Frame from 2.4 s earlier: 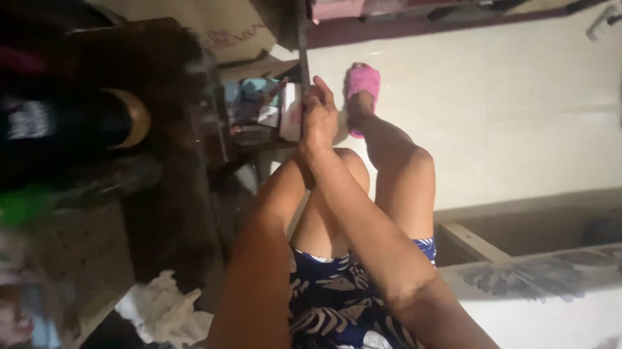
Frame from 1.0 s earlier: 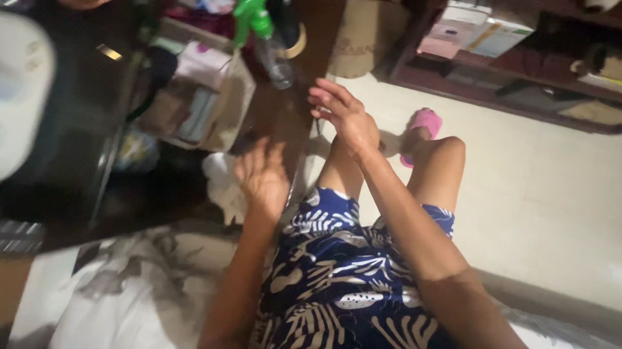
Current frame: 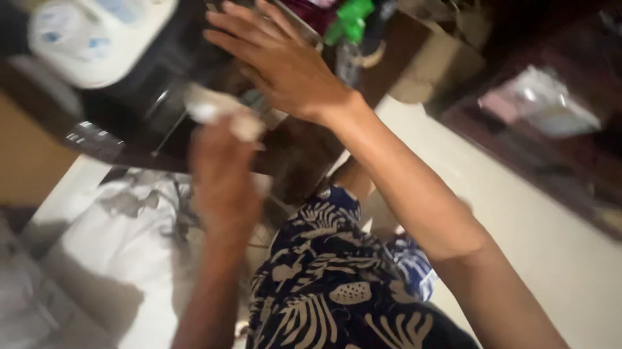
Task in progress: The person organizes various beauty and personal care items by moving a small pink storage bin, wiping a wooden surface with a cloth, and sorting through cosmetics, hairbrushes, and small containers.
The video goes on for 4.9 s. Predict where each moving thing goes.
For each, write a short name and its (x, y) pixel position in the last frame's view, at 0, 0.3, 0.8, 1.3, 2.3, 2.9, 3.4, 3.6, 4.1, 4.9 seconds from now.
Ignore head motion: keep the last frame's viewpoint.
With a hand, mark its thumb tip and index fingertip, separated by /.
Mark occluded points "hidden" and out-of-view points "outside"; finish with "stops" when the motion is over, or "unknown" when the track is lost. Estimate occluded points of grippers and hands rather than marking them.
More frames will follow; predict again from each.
crumpled white wiping cloth: (222, 111) (157, 117) (173, 83) (195, 29) outside outside outside outside outside outside
left hand: (248, 158)/(253, 135) (212, 111)/(181, 79) (213, 95)/(195, 67) (232, 75)/(235, 42) outside outside outside outside outside outside
right hand: (248, 74)/(213, 38) (280, 108)/(243, 94) outside outside outside outside outside outside outside outside

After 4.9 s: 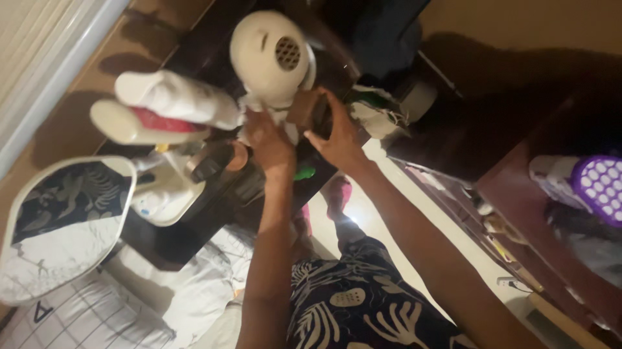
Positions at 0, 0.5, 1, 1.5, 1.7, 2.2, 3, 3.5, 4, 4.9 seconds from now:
crumpled white wiping cloth: (260, 116) (291, 175) (254, 229) (249, 236) (265, 234) (321, 154) hidden hidden (315, 98) (299, 150)
small brown box-shaped clock: (308, 111) (312, 129) (302, 147) (265, 126) stops
white dome-shaped mosquito lamp: (272, 58) (272, 58) (272, 58) (272, 58) (272, 58) (299, 42) (278, 33) (279, 34) (284, 34) (296, 45)
left hand: (278, 125)/(260, 105) (302, 181)/(309, 161) (264, 234)/(269, 209) (262, 232)/(259, 216) (272, 226)/(272, 207) (321, 154)/(325, 130) (309, 39)/(299, 26) (319, 63)/(311, 48) (315, 105)/(328, 78) (301, 170)/(317, 143)
right hand: (306, 135)/(325, 89) (305, 142)/(331, 102) (296, 150)/(312, 117) (295, 160)/(319, 116) (308, 136)/(335, 97) (308, 77)/(320, 48) (295, 66)/(310, 37) (291, 66)/(307, 37) (292, 64)/(308, 36) (302, 73)/(311, 35)

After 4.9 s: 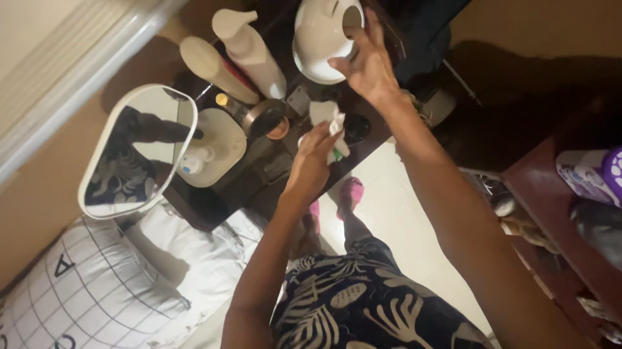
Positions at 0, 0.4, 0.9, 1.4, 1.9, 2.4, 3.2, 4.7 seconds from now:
crumpled white wiping cloth: (328, 126) (292, 164) (270, 242) (324, 238) (301, 245) (325, 251) stops
white dome-shaped mosquito lamp: (328, 39) (343, 79) (343, 79) (343, 79) (343, 79) (343, 79) (343, 79) hidden
gray fabric pouch: (598, 228) (598, 228) (598, 228) (598, 228) (598, 228) (598, 228) (563, 320) (357, 269)
left hand: (319, 157)/(338, 132) (298, 200)/(306, 173) (279, 269)/(285, 255) (323, 257)/(332, 243) (311, 262)/(308, 247) (500, 254)/(529, 248) (487, 293)/(511, 291) (324, 244)/(304, 229)
right hand: (333, 64)/(347, 27) (369, 141)/(390, 110) (375, 197)/(399, 178) (375, 289)/(380, 270) (405, 323)/(404, 304) (484, 319)/(498, 303) (527, 317)/(554, 303) (364, 280)/(371, 264)

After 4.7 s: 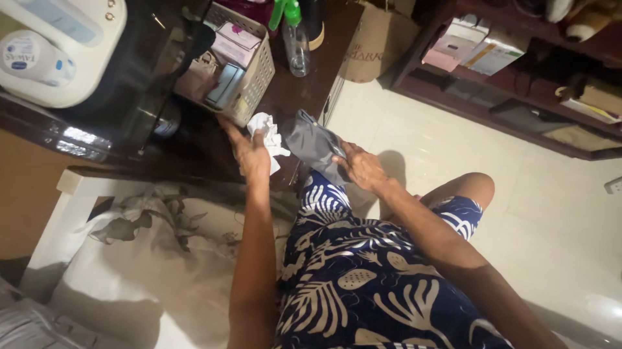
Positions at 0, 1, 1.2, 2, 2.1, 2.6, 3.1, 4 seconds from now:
crumpled white wiping cloth: (268, 139) (268, 139) (268, 139) (297, 170) (298, 170) (283, 141) (267, 118) (238, 112)
gray fabric pouch: (315, 145) (320, 143) (320, 142) (260, 126) (230, 130) (178, 130) (192, 111) hidden
small beige storage basket with toiletries: (228, 66) (229, 56) (232, 54) (191, 52) stops
left hand: (259, 132)/(219, 118) (200, 74)/(184, 73) (199, 69)/(188, 68) (293, 161)/(284, 151) (293, 163)/(285, 153) (292, 165)/(278, 144) (272, 142)/(257, 125) (242, 134)/(235, 105)
right hand: (334, 158)/(340, 139) (340, 154)/(346, 147) (340, 153)/(346, 145) (296, 133)/(301, 122) (265, 130)/(271, 116) (200, 128)/(192, 100) (234, 135)/(239, 104) (297, 187)/(287, 173)

